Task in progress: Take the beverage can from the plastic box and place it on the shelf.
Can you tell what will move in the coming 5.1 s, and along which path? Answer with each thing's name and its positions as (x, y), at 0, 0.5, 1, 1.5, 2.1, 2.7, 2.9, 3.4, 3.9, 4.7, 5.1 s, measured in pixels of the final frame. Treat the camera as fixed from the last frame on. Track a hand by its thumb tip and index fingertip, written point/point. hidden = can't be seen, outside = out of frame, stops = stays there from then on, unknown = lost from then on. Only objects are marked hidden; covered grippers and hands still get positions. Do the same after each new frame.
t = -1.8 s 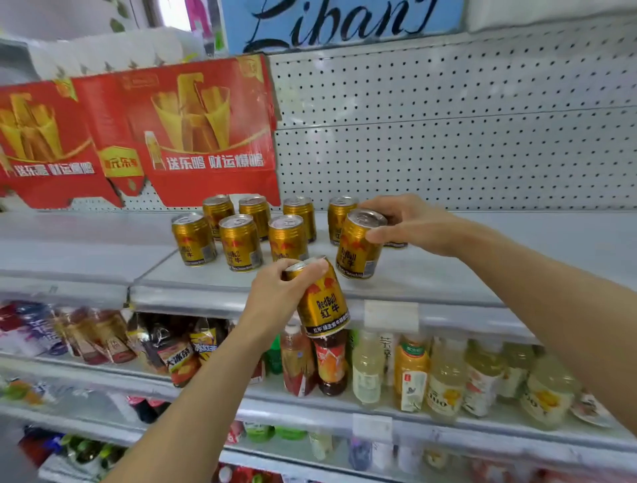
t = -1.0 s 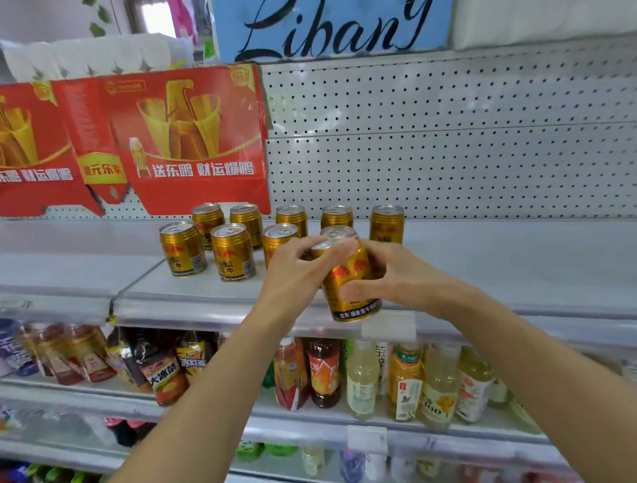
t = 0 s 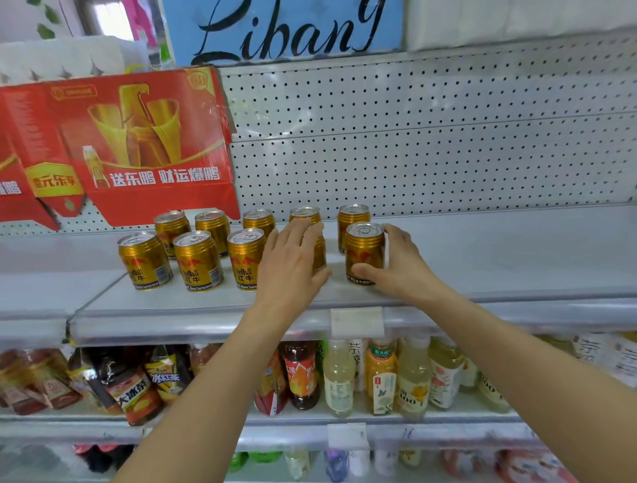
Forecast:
gold Red Bull can: hidden hidden outside outside outside outside outside outside (507, 349) (416, 246) (403, 231)
gold Red Bull can: hidden hidden outside outside outside outside outside outside (426, 419) (354, 278) (356, 275)
left hand: (327, 268)/(318, 223) (533, 403)/(493, 340) outside outside outside outside outside outside (441, 367)/(411, 360) (358, 241)/(357, 248) (361, 237)/(361, 244)
right hand: (353, 267)/(379, 229) (550, 405)/(542, 355) outside outside outside outside outside outside (527, 344)/(512, 304) (415, 242)/(399, 213) (415, 228)/(388, 205)

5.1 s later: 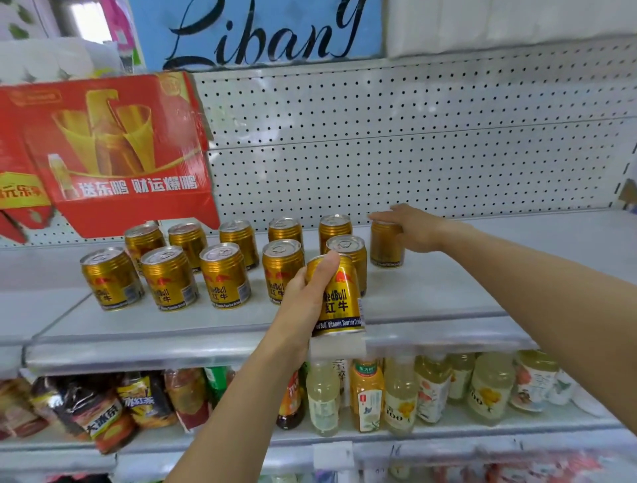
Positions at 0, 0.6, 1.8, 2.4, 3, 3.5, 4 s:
gold Red Bull can: (335, 294) (402, 273) (412, 265) stops
gold Red Bull can: outside outside outside outside outside outside (613, 435)
left hand: (339, 256)/(341, 260) (389, 229)/(374, 229) outside/(597, 457) outside outside outside outside/(584, 378)
right hand: (399, 239)/(371, 215) (393, 268)/(391, 239) outside outside outside outside outside

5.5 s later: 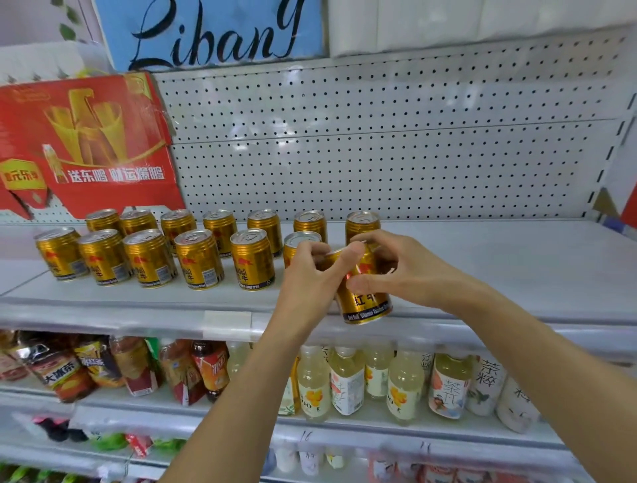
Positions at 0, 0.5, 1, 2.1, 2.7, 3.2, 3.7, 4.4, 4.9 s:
gold Red Bull can: (359, 284) (364, 264) (365, 257) stops
gold Red Bull can: hidden hidden hidden outside outside outside (500, 347) (415, 240) (416, 231)
gold Red Bull can: hidden hidden hidden outside outside outside (434, 412) (397, 309) (418, 298)
left hand: (362, 243)/(337, 246) (308, 279)/(309, 236) (412, 374)/(396, 317) outside outside outside (438, 361)/(414, 353) (403, 262)/(386, 273) (416, 253)/(409, 248)
right hand: (347, 282)/(348, 242) (354, 271)/(371, 230) (435, 345)/(437, 299) outside outside outside (505, 314)/(511, 298) (402, 225)/(412, 210) (418, 303)/(402, 283)

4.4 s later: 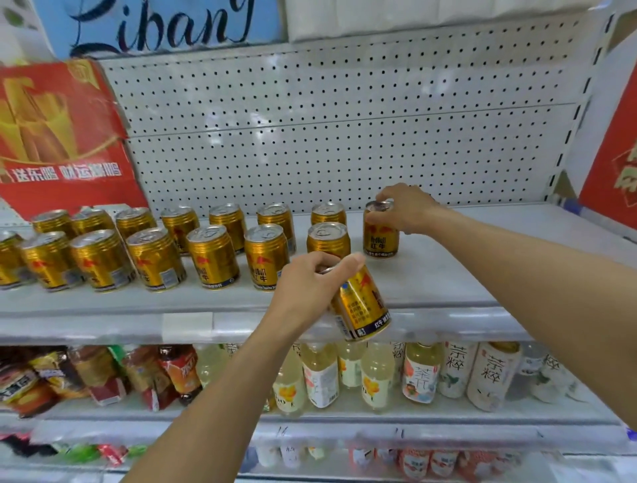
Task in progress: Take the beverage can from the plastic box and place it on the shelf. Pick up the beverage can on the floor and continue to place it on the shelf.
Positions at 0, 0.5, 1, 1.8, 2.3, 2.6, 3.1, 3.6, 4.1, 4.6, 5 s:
gold Red Bull can: (380, 229) (380, 214) stops
gold Red Bull can: (356, 301) (371, 285) (396, 248) stops
left hand: (361, 253)/(349, 264) (372, 242)/(368, 238) (348, 275)/(335, 226) (321, 448)/(276, 374) outside outside outside outside outside outside outside
right hand: (367, 215)/(378, 199) (374, 294)/(360, 274) (373, 266)/(406, 234) (355, 432)/(361, 358) outside outside outside outside outside outside outside

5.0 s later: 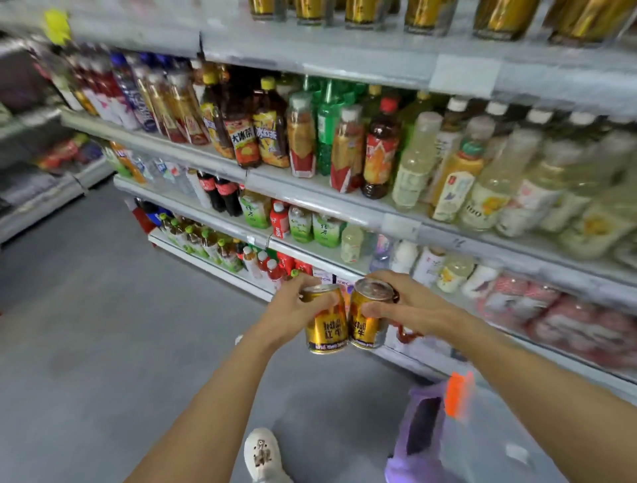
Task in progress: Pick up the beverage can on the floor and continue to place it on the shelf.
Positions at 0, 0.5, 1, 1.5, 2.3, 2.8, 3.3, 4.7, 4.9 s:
gold Red Bull can: (370, 314) outside outside outside outside stops
gold Red Bull can: (324, 319) (586, 265) outside outside outside outside outside stops
left hand: (339, 297)/(325, 288) outside/(587, 204) outside outside outside outside outside (232, 326)/(225, 325) (237, 340)/(230, 336)
right hand: (363, 310)/(362, 289) outside outside outside outside outside outside (249, 315)/(247, 296) (258, 334)/(258, 315)

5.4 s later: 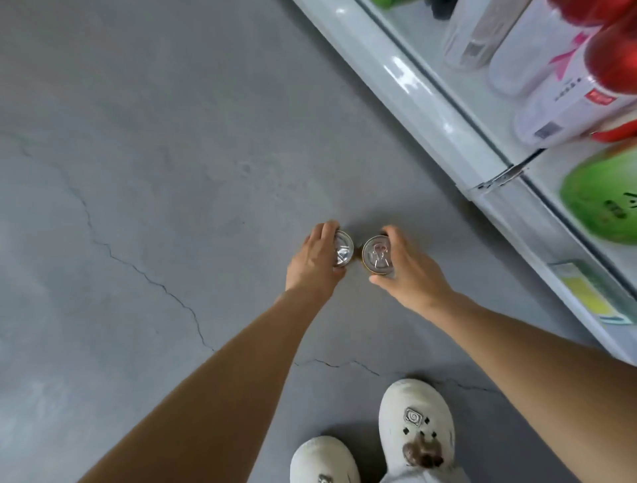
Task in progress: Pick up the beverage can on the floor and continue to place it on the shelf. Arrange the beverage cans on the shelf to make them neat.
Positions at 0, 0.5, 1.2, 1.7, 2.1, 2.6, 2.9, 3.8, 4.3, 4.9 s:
gold Red Bull can: (341, 248) (339, 300) hidden hidden hidden hidden hidden hidden hidden hidden
gold Red Bull can: (377, 255) (458, 295) hidden hidden hidden hidden hidden hidden hidden hidden
left hand: (340, 270)/(336, 231) (382, 345)/(331, 250) unknown
right hand: (370, 277)/(382, 233) (435, 364)/(452, 259) unknown

